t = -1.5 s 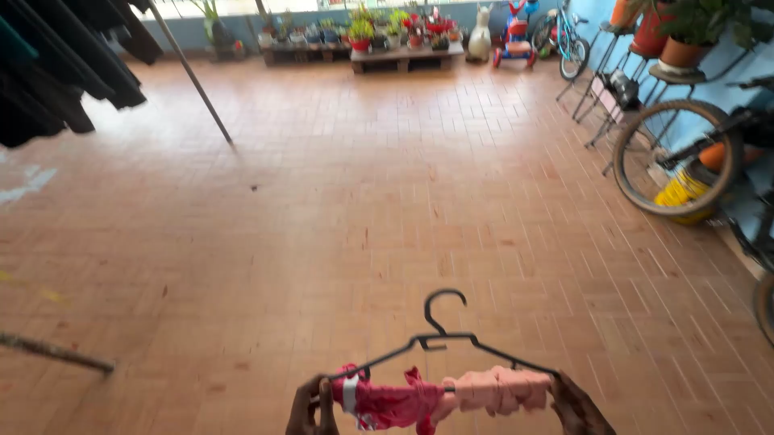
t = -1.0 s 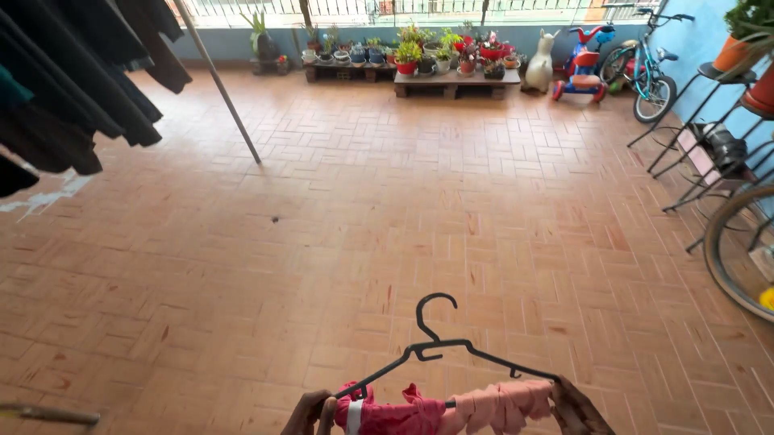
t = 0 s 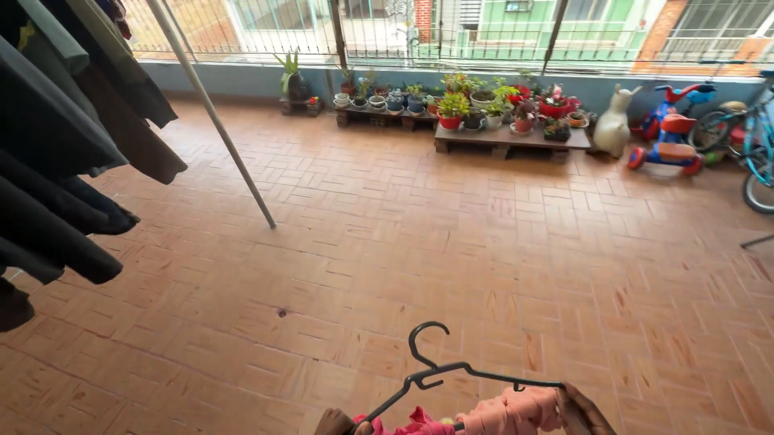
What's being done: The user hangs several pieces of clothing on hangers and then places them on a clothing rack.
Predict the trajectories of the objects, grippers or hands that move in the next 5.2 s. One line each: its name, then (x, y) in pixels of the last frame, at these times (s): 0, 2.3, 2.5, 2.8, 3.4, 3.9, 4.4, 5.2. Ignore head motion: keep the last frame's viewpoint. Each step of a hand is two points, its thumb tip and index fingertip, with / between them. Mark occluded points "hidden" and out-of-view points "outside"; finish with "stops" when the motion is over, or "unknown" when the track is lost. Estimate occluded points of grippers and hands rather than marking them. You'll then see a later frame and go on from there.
hanger with pink and peach garments: (460, 422) (277, 125) (248, 118) (225, 34) outside outside outside outside
right hand: (561, 408)/(564, 395) (300, 118)/(291, 112) (282, 128)/(268, 125) (238, 95)/(223, 86) (165, 27)/(145, 6) outside outside outside

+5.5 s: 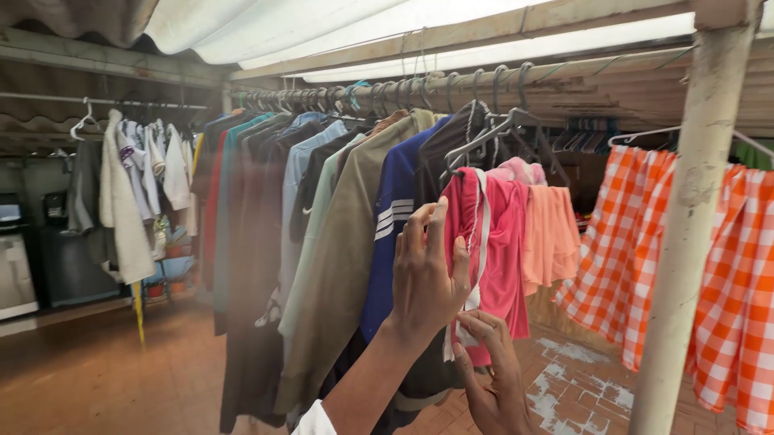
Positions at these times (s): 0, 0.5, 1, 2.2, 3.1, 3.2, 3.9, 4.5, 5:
left hand: (458, 240)/(441, 198) (309, 422)/(298, 397) outside outside outside outside outside outside outside
right hand: (455, 348)/(460, 315) outside/(346, 433) outside outside outside outside outside outside outside

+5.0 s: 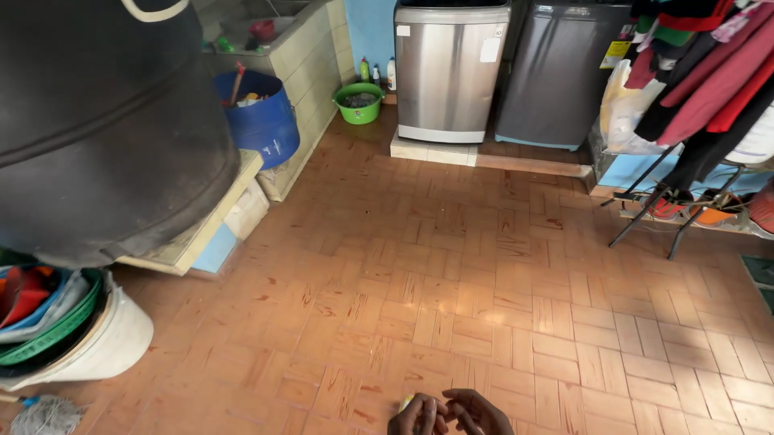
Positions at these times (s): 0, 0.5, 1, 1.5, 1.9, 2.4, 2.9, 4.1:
left hand: (432, 397)/(440, 412) (408, 267)/(414, 282) (428, 206)/(434, 218) (416, 160)/(422, 171) (406, 130)/(410, 142) (429, 135)/(432, 147) (459, 148)/(456, 161) (499, 48)/(503, 53)
right hand: (456, 404)/(448, 393) (431, 304)/(428, 300) (442, 223)/(438, 222) (430, 177)/(427, 176) (418, 165)/(417, 166) (436, 155)/(434, 157) (461, 174)/(464, 174) (520, 70)/(525, 71)

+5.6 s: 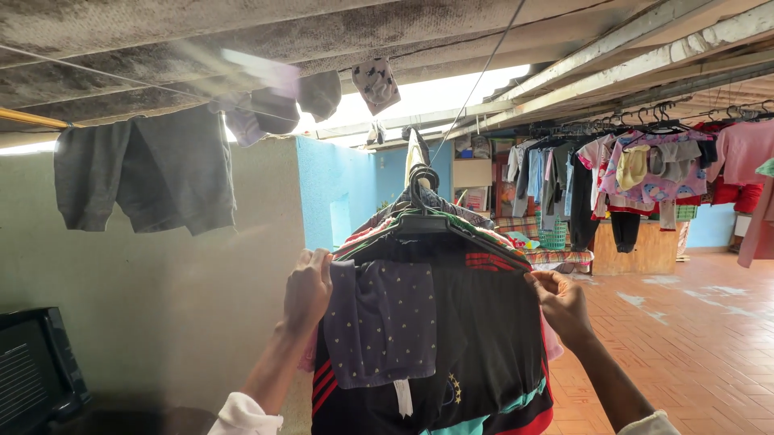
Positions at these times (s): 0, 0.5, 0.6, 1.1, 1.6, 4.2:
hanger with dotted navy garment and black shorts: (433, 317) (424, 306) (422, 312) (438, 349) outside hidden
left hand: (328, 256)/(327, 256) (309, 245)/(309, 245) (305, 253)/(305, 253) (308, 297)/(309, 293) (343, 365)/(344, 360) outside
right hand: (528, 276)/(528, 277) (521, 258)/(520, 259) (518, 262)/(518, 263) (549, 307)/(548, 306) outside unknown

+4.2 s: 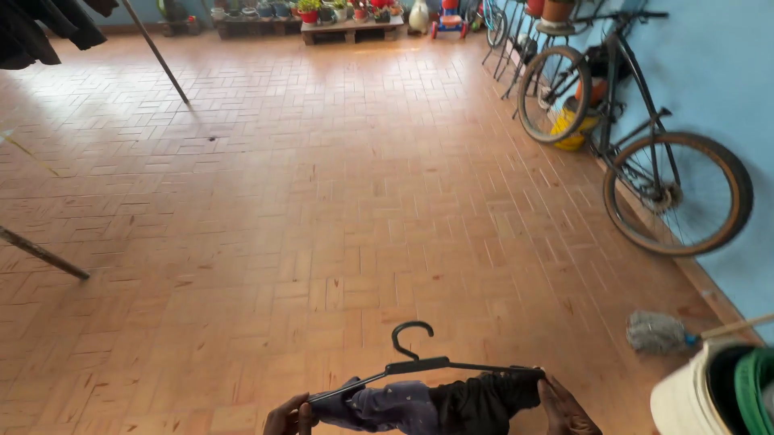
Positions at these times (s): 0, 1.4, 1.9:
hanger with dotted navy garment and black shorts: (432, 401) (376, 129) (352, 86)
left hand: (306, 400)/(302, 393) (308, 126)/(305, 126) (296, 87)/(292, 86)

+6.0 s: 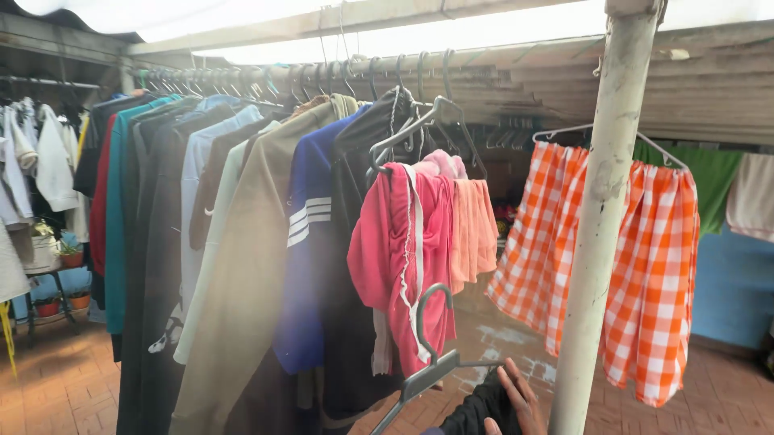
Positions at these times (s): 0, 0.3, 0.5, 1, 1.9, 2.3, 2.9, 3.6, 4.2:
hanger with dotted navy garment and black shorts: (466, 413) (463, 363) (470, 326) (478, 243) (498, 251) (535, 240) hidden hidden hidden
right hand: (487, 415)/(503, 373) (481, 365)/(494, 321) (480, 333)/(494, 286) (480, 331)/(486, 281) (477, 365)/(473, 318) outside/(447, 417) outside outside unknown

